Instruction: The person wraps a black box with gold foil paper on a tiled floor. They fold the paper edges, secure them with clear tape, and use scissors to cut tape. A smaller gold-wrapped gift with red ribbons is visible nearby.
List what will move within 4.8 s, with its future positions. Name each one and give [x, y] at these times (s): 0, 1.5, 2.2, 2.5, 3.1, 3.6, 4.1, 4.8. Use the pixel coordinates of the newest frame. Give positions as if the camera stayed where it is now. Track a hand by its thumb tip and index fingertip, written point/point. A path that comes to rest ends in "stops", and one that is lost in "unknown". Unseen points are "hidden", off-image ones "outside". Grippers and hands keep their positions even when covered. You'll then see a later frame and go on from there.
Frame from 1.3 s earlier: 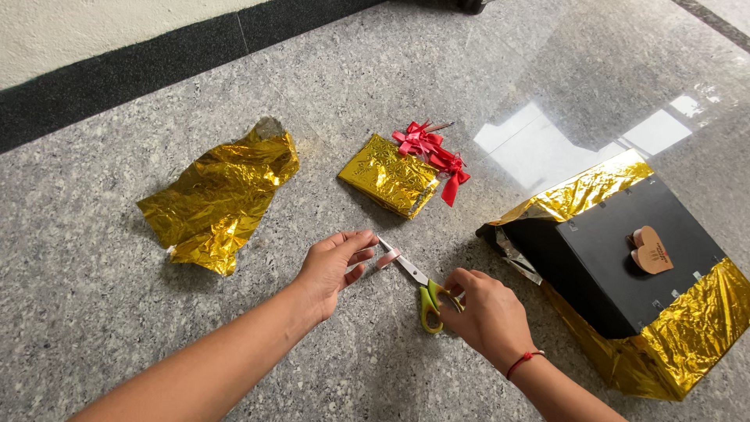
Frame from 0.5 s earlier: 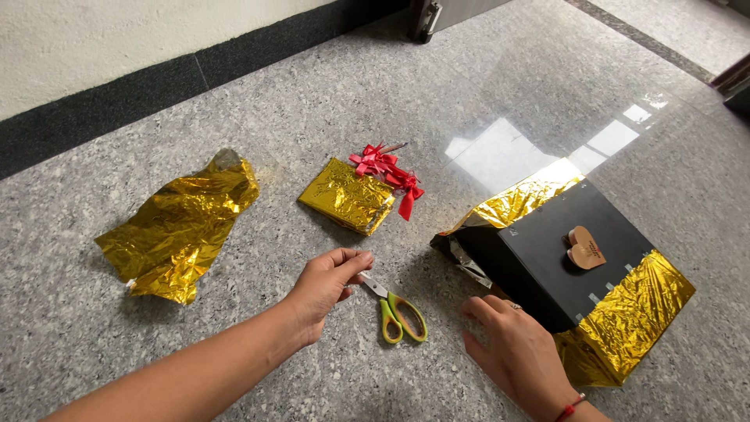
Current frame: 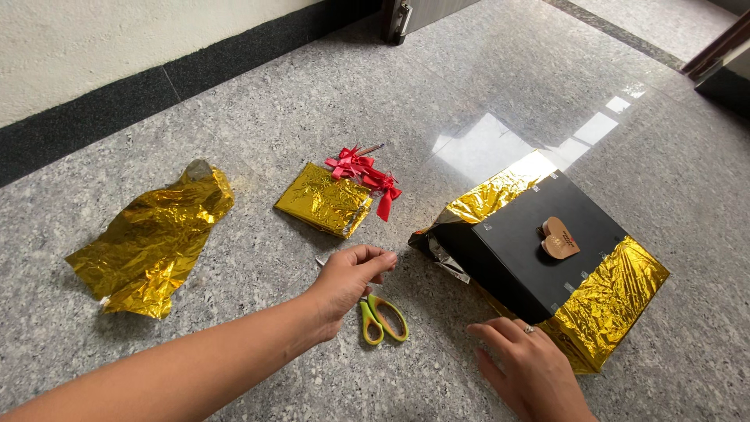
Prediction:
piece of clear tape: [394, 258] [480, 288] [518, 317] [528, 319] [533, 325] [534, 326] [536, 324] [538, 321]
left hand: [392, 258]/[392, 265] [481, 289]/[477, 293] [517, 316]/[512, 322] [527, 315]/[524, 321] [527, 320]/[529, 327] [525, 319]/[532, 327] [526, 317]/[533, 324] [527, 314]/[537, 324]
right hand: [481, 360]/[472, 331] [535, 398]/[523, 342] [544, 395]/[524, 339] [549, 393]/[528, 338] [547, 386]/[541, 342] [547, 388]/[541, 341] [545, 388]/[535, 345] [548, 392]/[530, 347]

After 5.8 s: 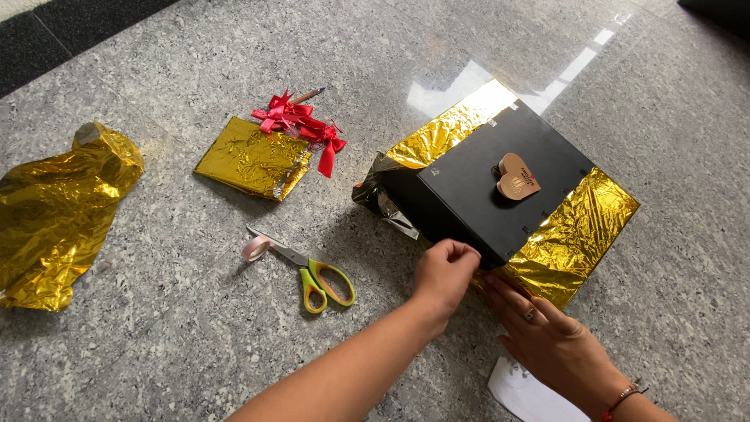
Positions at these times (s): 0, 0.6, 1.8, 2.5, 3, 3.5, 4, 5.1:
left hand: [476, 257]/[477, 257] [494, 269]/[492, 223] [496, 273]/[497, 220] [434, 231]/[432, 223] [367, 228]/[368, 207] [340, 210]/[366, 204] [345, 195]/[359, 192] [354, 169]/[352, 181]
right hand: [501, 341]/[481, 291] [500, 335]/[481, 288] [505, 349]/[480, 315] [493, 334]/[482, 297] [481, 310]/[461, 281] [468, 311]/[445, 282] [491, 302]/[468, 277] [499, 300]/[488, 289]

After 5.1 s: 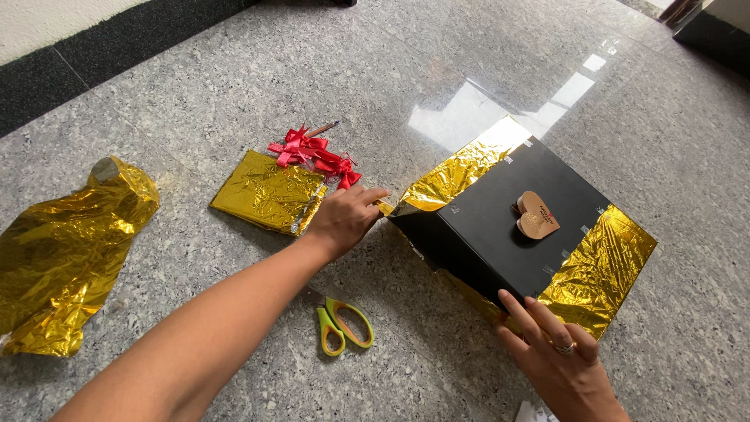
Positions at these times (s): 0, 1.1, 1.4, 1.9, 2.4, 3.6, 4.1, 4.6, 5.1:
black box partly wrapped in gold foil: [520, 232] [523, 233] [526, 234] [530, 237] [529, 236] [533, 242] stops
left hand: [369, 207]/[367, 218] [384, 206]/[381, 202] [393, 222]/[389, 217] [396, 258]/[392, 253] [392, 263]/[383, 258] [387, 273]/[383, 264] [385, 286]/[378, 261] [381, 285]/[387, 254] [390, 277]/[397, 266]
right hand: [522, 343]/[509, 332] [529, 345]/[516, 313] [553, 352]/[533, 317] [572, 359]/[558, 324] [561, 357]/[545, 341] [520, 359]/[532, 326] [515, 350]/[530, 315] [459, 358]/[450, 322] [442, 334]/[437, 288]

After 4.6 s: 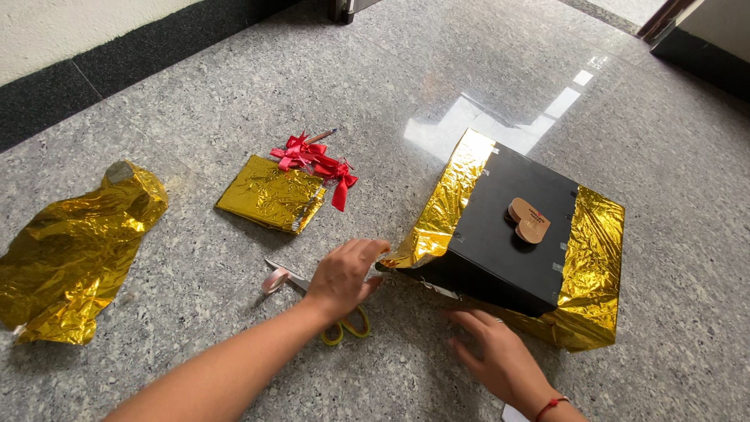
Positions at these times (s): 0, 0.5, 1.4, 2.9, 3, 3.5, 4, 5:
left hand: [379, 278]/[384, 247] [387, 271]/[394, 260] [418, 270]/[413, 246] [404, 240]/[400, 237] [396, 226]/[395, 230] [424, 250]/[415, 251] [418, 253]/[412, 248] [406, 270]/[402, 258]
right hand: [452, 345]/[444, 312] [436, 323]/[431, 281] [435, 315]/[425, 299] [428, 259]/[421, 254] [428, 258]/[420, 254] [426, 264]/[422, 258] [423, 271]/[423, 267] [424, 254]/[403, 241]

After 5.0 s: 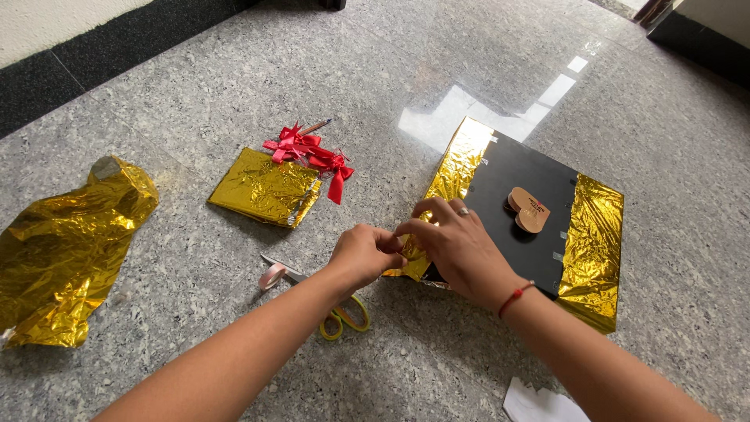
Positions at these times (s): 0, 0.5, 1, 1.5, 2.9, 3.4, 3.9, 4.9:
left hand: [403, 264]/[399, 252] [407, 271]/[399, 254] [413, 278]/[409, 256] [403, 280]/[406, 249] [410, 251]/[408, 235] [412, 258]/[409, 244] [411, 259]/[418, 248] [415, 261]/[411, 245]
right hand: [422, 247]/[401, 235] [416, 240]/[409, 237] [421, 244]/[413, 242] [412, 248]/[398, 240] [440, 263]/[450, 258] [453, 267]/[432, 273] [441, 266]/[409, 268] [452, 258]/[405, 254]

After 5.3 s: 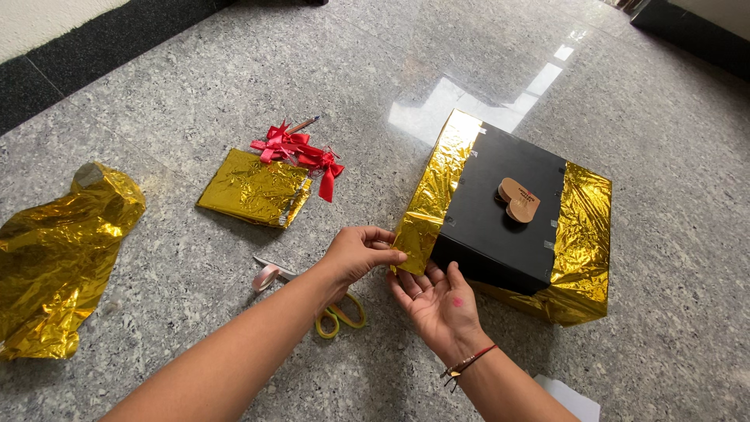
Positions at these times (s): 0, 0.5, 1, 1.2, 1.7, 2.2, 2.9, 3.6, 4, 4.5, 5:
left hand: [402, 258]/[398, 243] [413, 241]/[403, 236] [404, 243]/[402, 240] [402, 241]/[400, 242] [429, 258]/[397, 225] [424, 261]/[397, 227] [402, 272]/[406, 248] [424, 263]/[412, 248] [417, 249]/[412, 233] [410, 245]/[414, 234] [399, 257]/[404, 235]
right hand: [456, 263]/[415, 251] [460, 268]/[422, 259] [457, 256]/[419, 250] [461, 262]/[420, 253] [459, 263]/[422, 261] [467, 260]/[416, 257] [465, 257]/[420, 255] [464, 259]/[428, 250] [442, 259]/[427, 245] [430, 257]/[432, 242] [441, 242]/[439, 239]

